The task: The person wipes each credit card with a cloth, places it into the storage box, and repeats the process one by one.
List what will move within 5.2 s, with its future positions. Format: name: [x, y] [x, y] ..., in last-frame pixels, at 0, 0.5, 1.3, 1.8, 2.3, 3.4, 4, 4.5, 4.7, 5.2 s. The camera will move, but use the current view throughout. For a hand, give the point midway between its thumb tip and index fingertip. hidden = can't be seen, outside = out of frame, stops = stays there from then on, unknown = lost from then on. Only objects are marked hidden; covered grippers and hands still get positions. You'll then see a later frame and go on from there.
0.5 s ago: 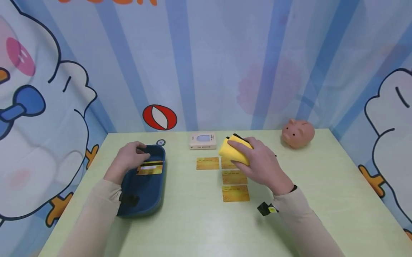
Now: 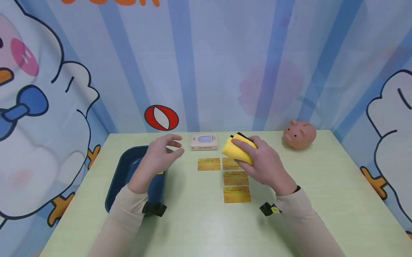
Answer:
yellow cloth with black trim: [239, 149] [242, 148] [240, 148] [241, 148] [241, 148] [242, 149] [240, 149] [232, 153] [229, 155] [226, 158]
gold credit card: [209, 164] [209, 164] [210, 164] [209, 163] [208, 163] [205, 161] [213, 154] [211, 154] [210, 155] hidden
left hand: [184, 143] [211, 151] [207, 158] [205, 158] [205, 159] [203, 157] [210, 151] [214, 152] [217, 153] [220, 154]
right hand: [232, 150] [234, 149] [233, 149] [234, 149] [233, 149] [234, 150] [232, 150] [225, 155] [223, 157] [219, 160]

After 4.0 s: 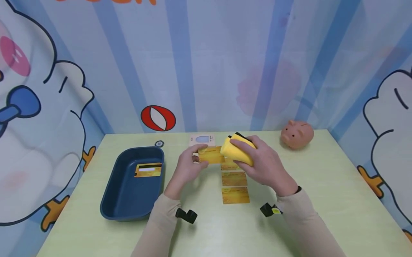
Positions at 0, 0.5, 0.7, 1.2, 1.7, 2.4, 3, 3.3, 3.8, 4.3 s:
yellow cloth with black trim: [238, 149] [230, 154] [227, 156] [224, 159] [224, 159] [229, 154] [233, 150] [235, 150] [240, 147] [243, 145]
left hand: [207, 151] [212, 153] [215, 154] [218, 155] [218, 153] [212, 147] [208, 145] stops
right hand: [230, 151] [223, 156] [221, 158] [217, 161] [217, 159] [221, 156] [226, 153] [228, 152] [233, 150] [235, 147]

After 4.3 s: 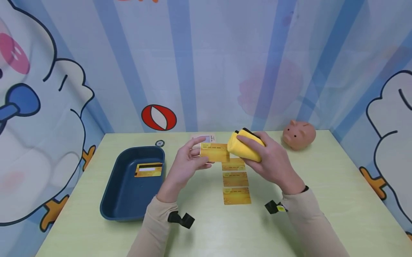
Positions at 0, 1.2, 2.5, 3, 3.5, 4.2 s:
yellow cloth with black trim: [245, 146] [245, 145] [230, 155] [224, 162] [224, 161] [229, 156]
left hand: [207, 145] [210, 151] [217, 152] [220, 155] [218, 153] [213, 148]
right hand: [237, 147] [237, 147] [223, 157] [214, 163] [215, 161] [222, 157]

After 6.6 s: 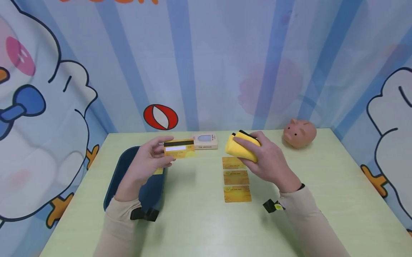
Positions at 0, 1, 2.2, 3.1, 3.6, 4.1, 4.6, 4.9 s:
yellow cloth with black trim: [243, 146] [241, 149] [242, 149] [246, 145] [250, 143] stops
gold credit card: [180, 148] [146, 180] [149, 185] stops
left hand: [176, 145] [145, 172] [143, 172] [197, 150] [225, 163] [226, 179] [226, 190] [226, 191]
right hand: [234, 148] [233, 150] [232, 150] [236, 147] [241, 144] stops

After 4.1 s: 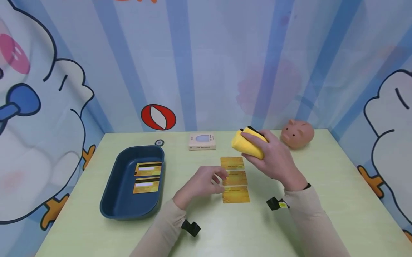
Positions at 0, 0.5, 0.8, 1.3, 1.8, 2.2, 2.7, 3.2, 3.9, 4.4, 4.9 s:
yellow cloth with black trim: [249, 143] [249, 143] [248, 144] [247, 144] [247, 144] [247, 144] [247, 144] [246, 145] [234, 153] [224, 162] [223, 162]
gold credit card: [236, 194] [236, 194] [236, 194] [234, 196] [234, 197] [234, 198] [233, 197] [233, 185] [221, 166] [217, 163] [213, 160]
left hand: [224, 180] [224, 191] [224, 192] [223, 194] [224, 193] [225, 192] [225, 188] [225, 175] [218, 157] stops
right hand: [240, 144] [240, 145] [239, 145] [238, 145] [238, 146] [237, 146] [237, 146] [236, 147] [226, 155] [214, 166] [216, 163]

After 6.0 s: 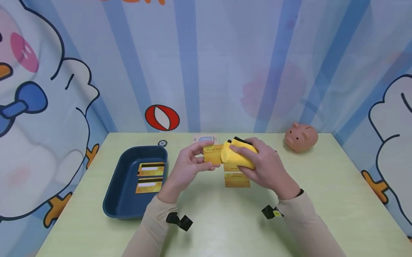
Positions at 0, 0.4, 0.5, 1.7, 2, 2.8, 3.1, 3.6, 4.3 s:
yellow cloth with black trim: [239, 153] [243, 152] [243, 152] [246, 149] [246, 149] [239, 154] [232, 158] [230, 162] [228, 161]
gold credit card: [216, 155] [215, 152] [216, 153] [205, 156] [217, 159] [218, 157] [214, 160] hidden hidden
left hand: [213, 151] [211, 150] [211, 150] [211, 154] [211, 154] [214, 152] [219, 154] stops
right hand: [231, 155] [235, 153] [235, 153] [236, 151] [236, 150] [231, 155] [225, 160] [222, 162] [221, 163]

